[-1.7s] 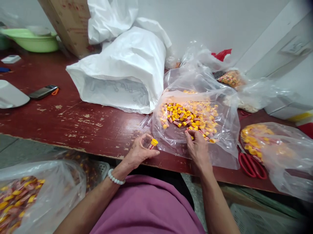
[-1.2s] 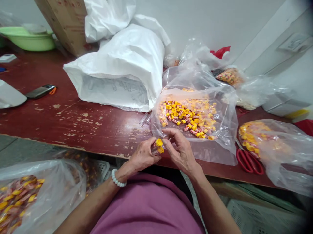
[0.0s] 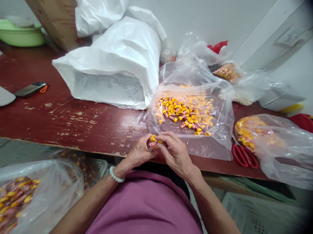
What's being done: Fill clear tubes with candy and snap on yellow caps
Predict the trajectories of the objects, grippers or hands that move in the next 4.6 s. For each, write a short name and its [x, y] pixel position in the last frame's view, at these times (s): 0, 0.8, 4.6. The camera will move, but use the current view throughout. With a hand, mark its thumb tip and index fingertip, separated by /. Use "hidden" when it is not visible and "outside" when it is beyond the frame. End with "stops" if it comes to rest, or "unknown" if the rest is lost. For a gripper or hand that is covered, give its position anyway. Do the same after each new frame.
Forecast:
bunch of clear tubes: [153, 143] [147, 139] hidden
bunch of clear tubes: [141, 117] [141, 117] [130, 134]
right hand: [159, 145]/[153, 140] [186, 122]/[181, 120] [129, 142]/[123, 130]

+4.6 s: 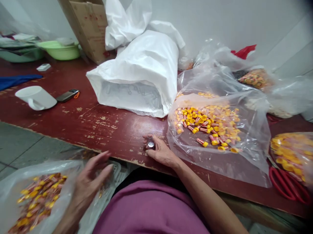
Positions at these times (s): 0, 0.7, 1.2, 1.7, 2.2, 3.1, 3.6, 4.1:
bunch of clear tubes: [150, 144] [156, 162] [158, 152] [164, 154] [167, 156] [159, 152] [168, 155] [170, 164]
candy with yellow cap: hidden hidden hidden [179, 150] [174, 155] [163, 150] hidden hidden
right hand: [148, 151]/[143, 138] [157, 152]/[156, 146] [202, 142]/[199, 137] [181, 152]/[177, 146] [186, 136]/[181, 129] [176, 129]/[176, 131] [168, 159]/[163, 151] [167, 138]/[163, 132]

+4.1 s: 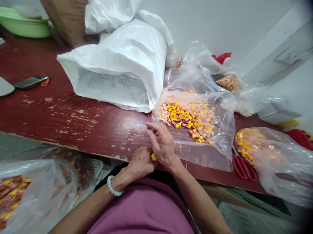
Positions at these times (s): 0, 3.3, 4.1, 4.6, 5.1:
left hand: [159, 161]/[159, 159] [146, 100]/[147, 97] [144, 115]/[147, 102] [97, 128]/[110, 122] [101, 121]/[103, 119]
right hand: [149, 132]/[146, 125] [165, 132]/[162, 131] stops

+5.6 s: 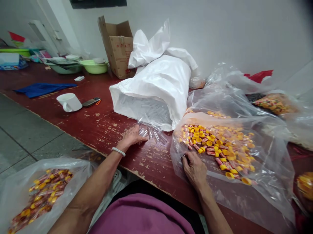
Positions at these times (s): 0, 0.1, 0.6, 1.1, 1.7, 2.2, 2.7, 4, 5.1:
bunch of clear tubes: [142, 133] [143, 133] [143, 133] [143, 143] [157, 161] [162, 167] [163, 165] [168, 169] [169, 168]
left hand: [147, 138]/[140, 132] [144, 139]/[140, 133] [142, 137]/[141, 133] [153, 148]/[148, 143] [161, 167]/[162, 162] [163, 172]/[166, 168] [164, 170]/[166, 166] [166, 174]/[167, 170] [172, 175]/[170, 171]
right hand: [184, 156]/[182, 155] [184, 156]/[182, 155] [197, 158]/[192, 154] [197, 151]/[197, 147] [177, 171]/[168, 158] [180, 178]/[167, 169] [186, 142]/[184, 141] [205, 151]/[199, 144] [184, 171]/[183, 164]

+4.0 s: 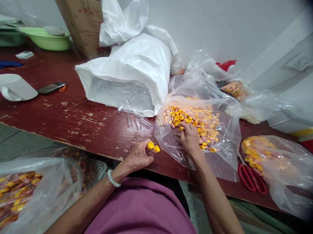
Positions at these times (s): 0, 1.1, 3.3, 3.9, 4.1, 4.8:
bunch of clear tubes: [140, 122] [140, 122] [140, 122] [140, 122] [139, 122] [137, 129]
left hand: [150, 155]/[151, 152] [155, 155]/[153, 151] [65, 153]/[60, 143] [121, 123]/[126, 122] [127, 123]/[135, 120] [137, 132]/[140, 126]
right hand: [183, 130]/[179, 125] [165, 149]/[164, 143] [149, 134]/[142, 126] [148, 126]/[145, 121] [148, 126]/[146, 121] [141, 132]/[140, 125]

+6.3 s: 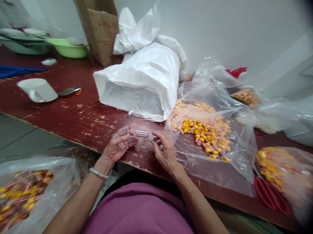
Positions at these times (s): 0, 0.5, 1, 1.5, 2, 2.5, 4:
bunch of clear tubes: [125, 137] [150, 145] [166, 157] [163, 153] [164, 155] [168, 158] [170, 155]
candy with yellow cap: hidden hidden [180, 151] [168, 152] [169, 154] hidden hidden
left hand: [130, 136]/[131, 128] [158, 150]/[156, 143] [173, 164]/[171, 157] [171, 160]/[167, 154] [172, 162]/[168, 156] [175, 167]/[173, 161] [177, 164]/[174, 158]
right hand: [157, 141]/[153, 133] [198, 138]/[200, 141] [183, 148]/[183, 146] [177, 157]/[176, 148] [196, 147]/[195, 144] [172, 163]/[173, 153] [183, 143]/[182, 140]

